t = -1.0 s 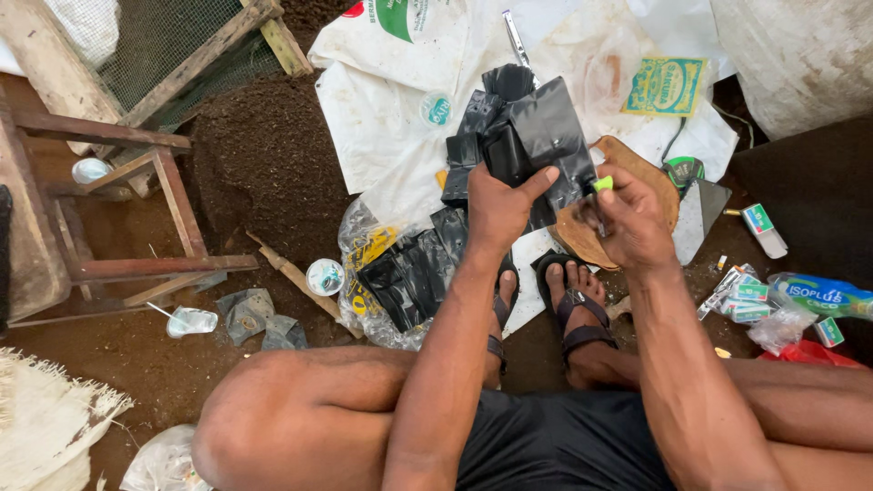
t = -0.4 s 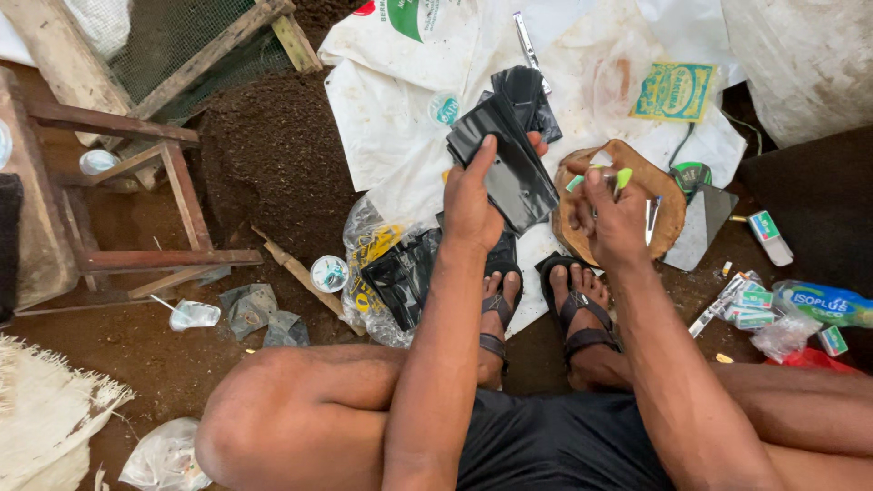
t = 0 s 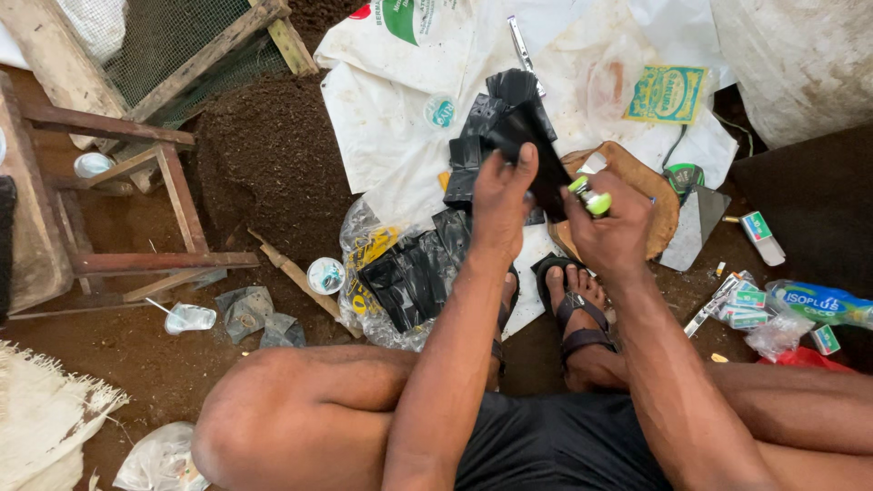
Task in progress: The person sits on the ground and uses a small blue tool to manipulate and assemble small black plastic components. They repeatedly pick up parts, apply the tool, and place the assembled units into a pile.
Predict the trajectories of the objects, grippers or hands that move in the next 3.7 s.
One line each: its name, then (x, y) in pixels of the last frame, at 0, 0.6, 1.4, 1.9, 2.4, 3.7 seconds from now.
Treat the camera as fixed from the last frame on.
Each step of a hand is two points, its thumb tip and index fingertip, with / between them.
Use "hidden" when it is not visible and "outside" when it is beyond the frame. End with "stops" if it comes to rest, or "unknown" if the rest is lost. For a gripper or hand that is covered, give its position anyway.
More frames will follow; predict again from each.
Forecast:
small metal tool with green tips: (589, 195) (623, 198) (643, 189) (656, 192) (617, 195) (597, 206)
bunch of black plastic bags: (527, 153) (518, 171) (507, 161) (514, 171) (501, 157) (500, 158)
single black plastic bag: hidden hidden (577, 147) (592, 145) (554, 144) (553, 139)
left hand: (529, 147)/(531, 144) (507, 146)/(539, 130) (521, 149)/(533, 136) (541, 164)/(538, 145) (554, 170)/(536, 149) (550, 170)/(538, 160)
right hand: (559, 191)/(570, 190) (582, 203)/(589, 192) (605, 183)/(609, 178) (610, 188)/(616, 180) (615, 199)/(592, 166) (610, 197)/(594, 182)

